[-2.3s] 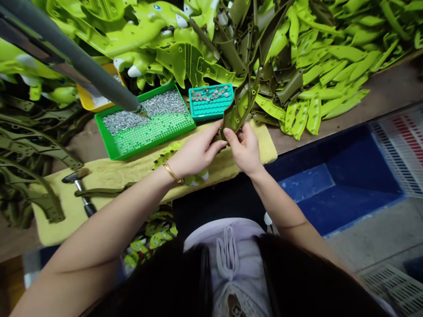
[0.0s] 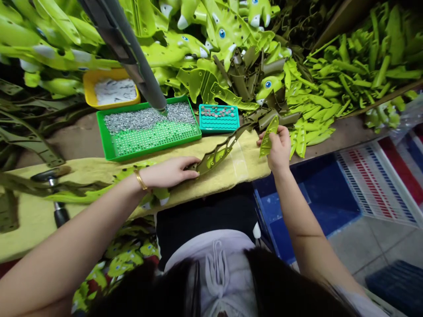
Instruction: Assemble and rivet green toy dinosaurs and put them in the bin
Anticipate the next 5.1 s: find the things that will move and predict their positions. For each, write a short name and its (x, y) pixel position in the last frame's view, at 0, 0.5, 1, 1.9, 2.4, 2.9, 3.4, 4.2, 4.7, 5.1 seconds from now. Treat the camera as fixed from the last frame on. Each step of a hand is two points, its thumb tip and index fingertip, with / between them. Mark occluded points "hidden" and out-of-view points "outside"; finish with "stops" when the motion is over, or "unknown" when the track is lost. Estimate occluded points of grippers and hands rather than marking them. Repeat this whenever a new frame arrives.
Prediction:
green toy dinosaur bow: (147, 179) (158, 187) (151, 181) (171, 181) (168, 180) (190, 188) (222, 178) (169, 183) (122, 189) (105, 182)
curved lime green plastic cover: (268, 137) (241, 159) (225, 159) (225, 167) (228, 158) (242, 171) (237, 166) (229, 159) (193, 178) (174, 166)
gray electric screwdriver: (127, 51) (127, 51) (127, 51) (127, 51) (127, 51) (127, 51) (127, 51) (127, 51) (127, 51) (105, 35)
left hand: (201, 173)/(203, 166) (215, 165)/(214, 166) (217, 170)/(214, 169) (217, 175)/(212, 172) (218, 173)/(214, 166) (221, 180)/(215, 169) (255, 160)/(238, 155) (218, 168)/(210, 167) (194, 194)/(204, 177) (187, 186)/(196, 169)
right hand: (267, 134)/(269, 130) (238, 149)/(243, 152) (230, 154)/(239, 154) (218, 172)/(216, 160) (232, 159)/(234, 149) (234, 162)/(234, 163) (245, 152)/(245, 163) (206, 170)/(213, 179) (194, 127)/(194, 134) (142, 73)/(129, 47)

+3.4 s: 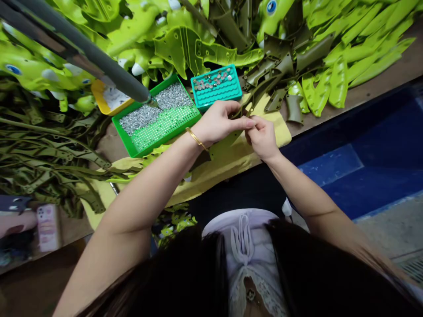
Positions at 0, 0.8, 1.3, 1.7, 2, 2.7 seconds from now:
green toy dinosaur bow: (169, 157) (151, 169) (129, 179) (116, 174) (104, 182) (128, 170)
curved lime green plastic cover: (215, 140) (205, 131) (177, 160) (159, 150) (146, 156) (171, 145)
gray electric screwdriver: (93, 57) (93, 57) (93, 57) outside outside (152, 41)
left hand: (259, 125)/(237, 123) (219, 144)/(213, 145) (204, 174)/(211, 156) (196, 167)/(201, 149) (159, 119)/(150, 119) (195, 163)/(193, 153)
right hand: (242, 116)/(251, 131) (207, 148)/(219, 156) (189, 104)/(193, 112) (83, 47)/(63, 17) (11, 73)/(9, 46) (153, 66)/(155, 57)

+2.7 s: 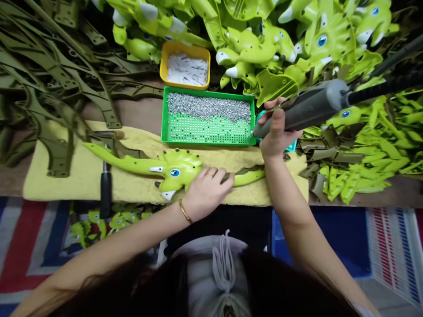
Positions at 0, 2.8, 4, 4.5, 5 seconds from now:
green toy dinosaur bow: (181, 170) (175, 166) (170, 162) (171, 164) (170, 160)
curved lime green plastic cover: (249, 178) (241, 174) (234, 172) (234, 175) (231, 172)
gray electric screwdriver: (305, 109) (321, 124) (283, 101) (282, 150) (269, 149)
left hand: (229, 187)/(231, 177) (215, 211)/(219, 211) (217, 178)/(218, 172) stops
right hand: (279, 113)/(277, 103) (310, 120)/(307, 103) (250, 108)/(255, 98) (266, 153)/(264, 125) (257, 154)/(254, 125)

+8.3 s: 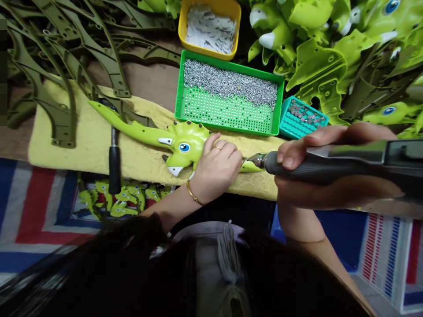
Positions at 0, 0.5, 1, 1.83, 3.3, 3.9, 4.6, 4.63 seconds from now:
green toy dinosaur bow: (189, 144) (190, 146) (202, 149) (202, 151) (210, 151) stops
curved lime green plastic cover: (253, 167) (246, 167) (262, 162) (261, 168) hidden (258, 167) hidden hidden
gray electric screwdriver: (353, 130) (359, 109) (364, 93) (368, 106) (326, 162) (322, 71) hidden hidden
left hand: (242, 160)/(238, 162) (232, 162)/(233, 166) (212, 117)/(209, 93) (199, 163)/(183, 157) (202, 163)/(191, 157) stops

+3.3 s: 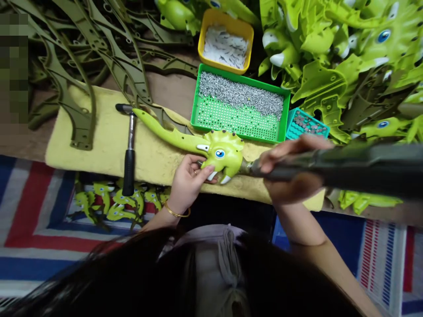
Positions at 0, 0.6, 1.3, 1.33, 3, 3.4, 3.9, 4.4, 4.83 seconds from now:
green toy dinosaur bow: (223, 155) (223, 154) (224, 154) (223, 153) (223, 155) (226, 156) (225, 155) (222, 156) (223, 166)
curved lime green plastic cover: hidden (267, 172) hidden hidden hidden hidden hidden hidden (286, 181)
gray electric screwdriver: (344, 167) (332, 90) hidden hidden (274, 165) (329, 85) (317, 93) (315, 96) hidden
left hand: (216, 166)/(204, 160) (215, 166)/(203, 161) (216, 165)/(204, 161) (216, 165)/(204, 161) (219, 181)/(206, 162) (221, 181)/(211, 167) (221, 178)/(210, 163) (182, 144)/(168, 140) (194, 143)/(185, 139)
right hand: (306, 171)/(302, 129) (298, 93)/(308, 69) unknown

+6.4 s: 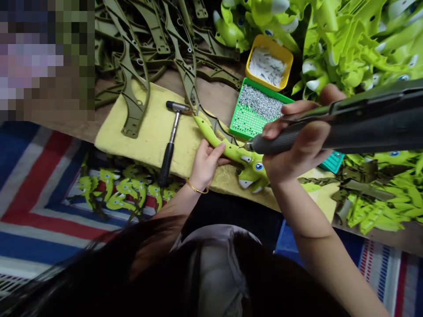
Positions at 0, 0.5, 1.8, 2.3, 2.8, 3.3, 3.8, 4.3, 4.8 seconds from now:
green toy dinosaur bow: (255, 170) (248, 172) (251, 173) (242, 177) (261, 175) (93, 200) (126, 165) (150, 153) (159, 149)
curved lime green plastic cover: (310, 187) (305, 186) hidden hidden hidden (222, 152) (152, 25) outside (188, 1)
gray electric screwdriver: (344, 123) (320, 123) (322, 85) (243, 62) (396, 100) hidden hidden hidden hidden
small white tab: hidden hidden hidden hidden hidden hidden (264, 69) (249, 92) (189, 159)
left hand: (229, 143)/(219, 142) (229, 144)/(218, 145) (219, 139)/(207, 132) (219, 138)/(208, 133) (232, 169)/(247, 154) (71, 221)/(40, 180) (129, 205)/(124, 187) (153, 189)/(149, 182) (156, 180)/(165, 183)
right hand: (321, 124)/(325, 88) (252, 135)/(272, 94) (302, 70)/(312, 31) (193, 95)/(205, 107) (360, 95)/(358, 84) (419, 181)/outside (262, 82)/(261, 80) (256, 90)/(250, 83) (194, 161)/(196, 152)

